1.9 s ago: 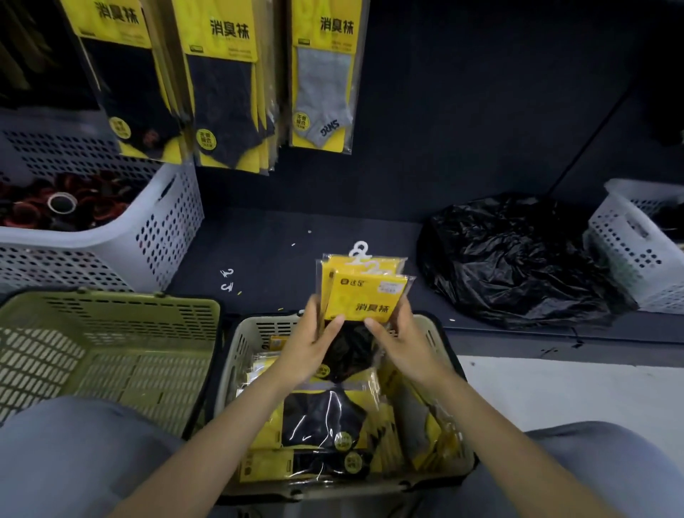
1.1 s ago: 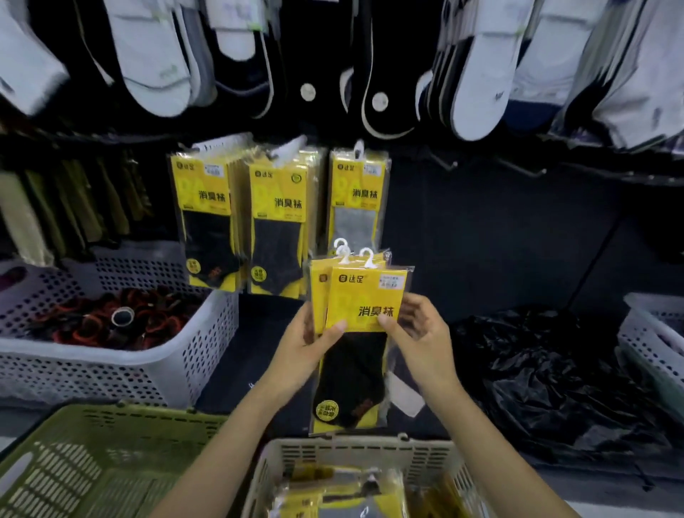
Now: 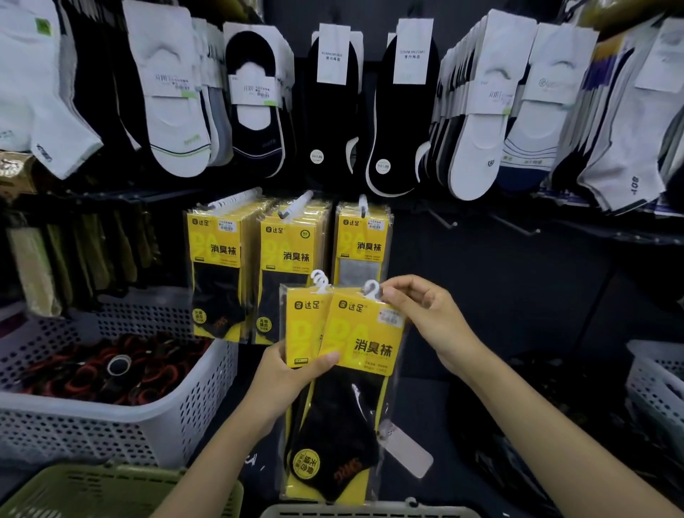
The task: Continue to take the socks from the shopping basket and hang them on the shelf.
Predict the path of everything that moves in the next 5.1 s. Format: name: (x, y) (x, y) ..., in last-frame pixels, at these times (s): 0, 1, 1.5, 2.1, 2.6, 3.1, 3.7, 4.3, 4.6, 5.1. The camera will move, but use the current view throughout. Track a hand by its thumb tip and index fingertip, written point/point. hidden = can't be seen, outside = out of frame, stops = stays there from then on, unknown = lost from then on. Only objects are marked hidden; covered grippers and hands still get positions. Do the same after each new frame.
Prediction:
yellow pack of black socks: (344, 397) (361, 286) (362, 244) (362, 244) hidden hidden hidden hidden hidden hidden
yellow pack of black socks: (300, 352) (265, 318) (306, 332) (380, 289) (360, 277) (363, 252) stops
yellow pack of light grey socks: hidden hidden (276, 268) (291, 328) (293, 336) (320, 356) (311, 334) (327, 352) (327, 357) (320, 372)
small white plastic hanger hook: hidden hidden hidden (291, 232) (297, 241) (340, 262) (388, 246) (360, 285) (362, 302) (357, 309)
left hand: (335, 356)/(326, 340) (270, 274)/(269, 276) (308, 281)/(302, 274) (281, 271)/(291, 264) (285, 275)/(295, 272) (323, 290)/(334, 292) (300, 268)/(311, 267) (335, 300)/(341, 299) (339, 311)/(344, 309) (336, 318)/(342, 316)
right hand: (382, 292)/(378, 290) (375, 237)/(378, 241) (343, 268)/(335, 272) (395, 235)/(388, 231) (379, 237)/(383, 245) (337, 248)/(330, 259) (392, 247)/(387, 253) (364, 273)/(365, 284) (360, 286)/(364, 297) (352, 296)/(356, 305)

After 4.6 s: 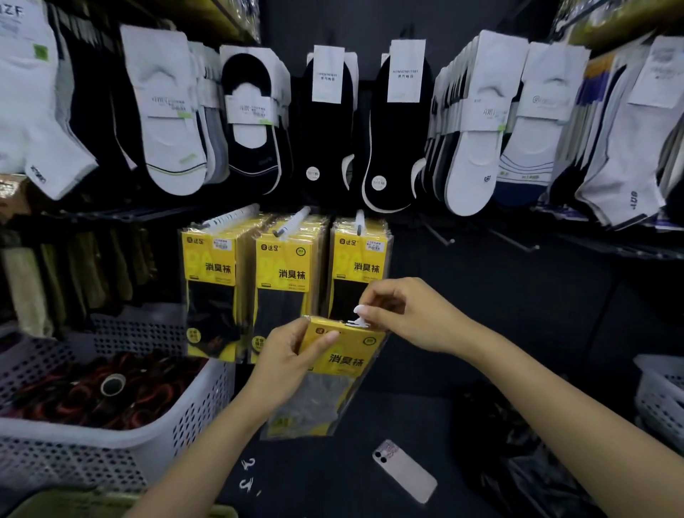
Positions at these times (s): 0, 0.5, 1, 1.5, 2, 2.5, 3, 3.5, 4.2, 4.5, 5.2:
yellow pack of light grey socks: (323, 379) (315, 395) (324, 399) (353, 358) (356, 305) (356, 291) stops
small white plastic hanger hook: (358, 321) (352, 330) (338, 314) (366, 265) (359, 228) stops
left hand: (333, 332)/(339, 330) (330, 340)/(337, 338) (329, 330)/(337, 326) (346, 290)/(347, 281) (344, 272)/(326, 258) (348, 454)/(334, 428) outside outside outside outside outside
right hand: (355, 307)/(359, 318) (346, 316)/(351, 326) (335, 305)/(337, 317) (373, 281)/(373, 278) (368, 246)/(374, 251) (393, 456)/(396, 452) outside outside outside outside outside

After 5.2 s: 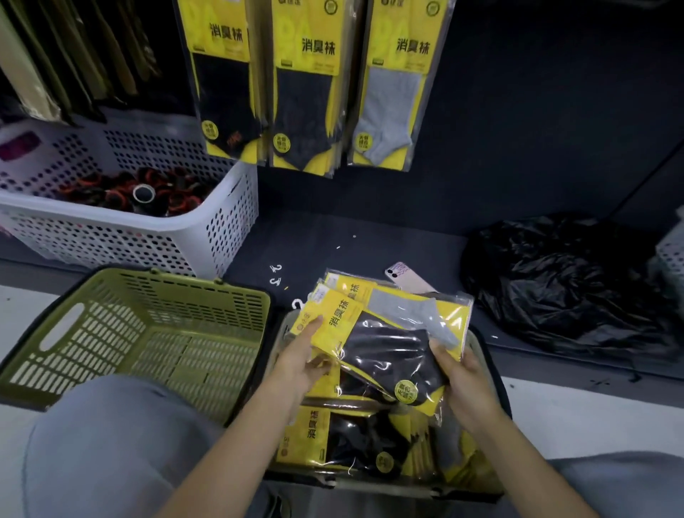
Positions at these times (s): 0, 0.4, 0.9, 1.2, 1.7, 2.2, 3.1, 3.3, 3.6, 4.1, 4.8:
yellow pack of dark grey socks: (369, 352) (362, 280) (349, 184) (339, 152) (294, 117) (321, 146) (309, 131) (313, 136) (324, 151) (402, 147) (388, 117)
yellow pack of light grey socks: (398, 310) (404, 247) (411, 163) (396, 131) (347, 99) (368, 125) (397, 108) (393, 102) (396, 90) (380, 13) hidden
yellow pack of black socks: hidden hidden (437, 158) (427, 109) (400, 104) (404, 57) hidden hidden hidden hidden hidden
left hand: (329, 320)/(328, 325) (353, 247)/(352, 252) (357, 106)/(350, 107) (342, 73)/(331, 68) (288, 29)/(275, 22) (319, 62)/(311, 56) (303, 30)/(295, 22) (309, 38)/(301, 32) (324, 51)/(322, 50) (392, 51)/(378, 35) (368, 119)/(350, 99)
right hand: (431, 343)/(427, 331) (433, 281)/(468, 258) (421, 114)/(402, 126) (426, 77)/(419, 96) (414, 62)/(410, 71) (407, 44)/(399, 50) (429, 38)/(418, 43) (421, 53)/(426, 65) (437, 60)/(434, 73) (453, 45)/(442, 42) (426, 102)/(438, 101)

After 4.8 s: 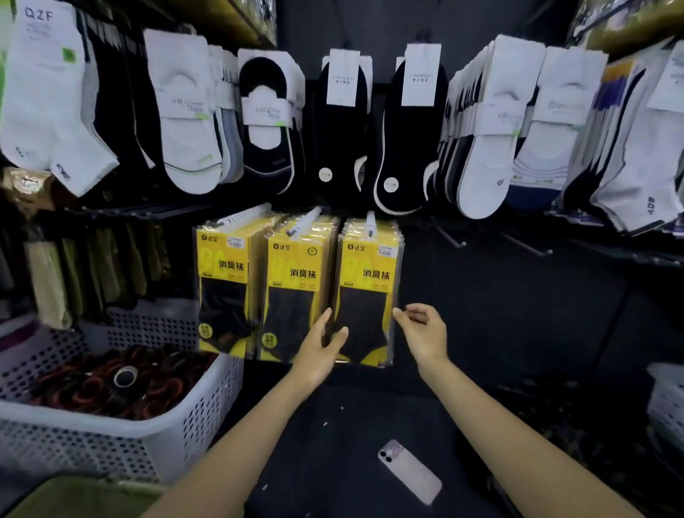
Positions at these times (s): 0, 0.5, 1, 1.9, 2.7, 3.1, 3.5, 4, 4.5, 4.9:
yellow pack of dark grey socks: (366, 301) (362, 263) stops
yellow pack of black socks: hidden outside outside (369, 485) (463, 440) (485, 332) (466, 313) (508, 274) stops
yellow pack of white socks with green lettering: hidden hidden hidden hidden (377, 420) (359, 351) (365, 348) (399, 367) (468, 356) (456, 326)
yellow pack of black socks: hidden hidden hidden hidden hidden hidden hidden (361, 281) (363, 340) (367, 330)
left hand: (346, 326)/(330, 306) outside outside (340, 480)/(337, 470) (362, 355)/(381, 365) (341, 285)/(344, 316) (349, 283)/(350, 320) (396, 300)/(396, 306) (358, 283)/(342, 318) (359, 272)/(339, 306)
right hand: (393, 308)/(404, 305) outside outside (416, 501)/(409, 492) (473, 357)/(459, 350) (484, 272)/(474, 268) (465, 271)/(467, 283) (430, 296)/(425, 296) (493, 285)/(486, 285) (467, 261)/(459, 262)

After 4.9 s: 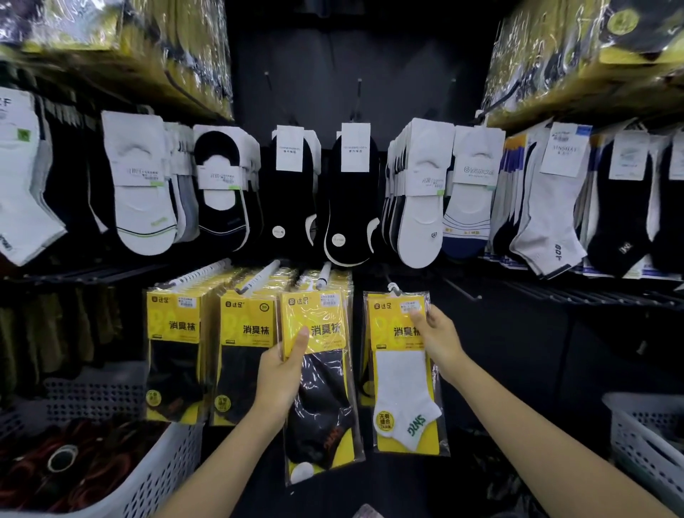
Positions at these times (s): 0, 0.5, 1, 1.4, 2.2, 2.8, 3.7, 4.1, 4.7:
yellow pack of white socks with green lettering: (406, 374) (391, 349) (396, 304) hidden hidden hidden hidden hidden hidden
yellow pack of black socks: (321, 385) (333, 395) (403, 398) (407, 376) (384, 367) stops
left hand: (305, 327)/(286, 363) (324, 339)/(324, 369) (380, 351)/(378, 340) (378, 347)/(369, 332) outside outside outside outside outside
right hand: (411, 309)/(404, 310) (413, 330)/(422, 333) (425, 337)/(421, 336) (413, 316)/(409, 316) outside outside outside outside outside

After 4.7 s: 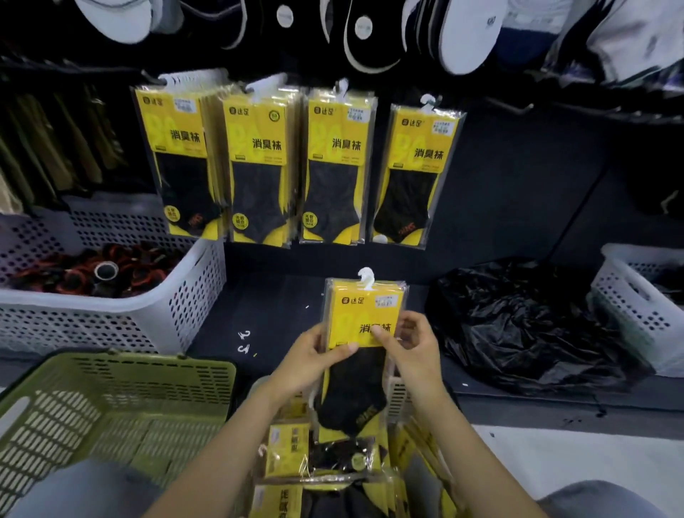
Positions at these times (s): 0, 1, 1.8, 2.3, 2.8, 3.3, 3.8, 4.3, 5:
yellow pack of black socks: (357, 361) (430, 192) (432, 106) (432, 106) hidden hidden hidden hidden hidden
yellow pack of black socks: hidden (330, 205) (357, 217) (415, 237) (425, 201) (411, 173) (426, 132) (426, 132) hidden
yellow pack of black socks: hidden hidden hidden (344, 222) (328, 213) (332, 228) (380, 243) (432, 201) (415, 178)
left hand: (356, 347)/(354, 326) (310, 146)/(316, 166) (348, 160)/(355, 163) (338, 157)/(338, 180) (307, 145)/(306, 166) (325, 159)/(324, 169) (347, 160)/(361, 169) (315, 142)/(335, 153) (344, 160)/(361, 173)
right hand: (371, 330)/(390, 316) (446, 152)/(442, 147) (387, 164)/(393, 159) (451, 178)/(446, 183) (445, 141)/(444, 141) (434, 175)/(433, 184) (410, 184)/(406, 182) (454, 145)/(450, 142) (439, 172)/(448, 186)

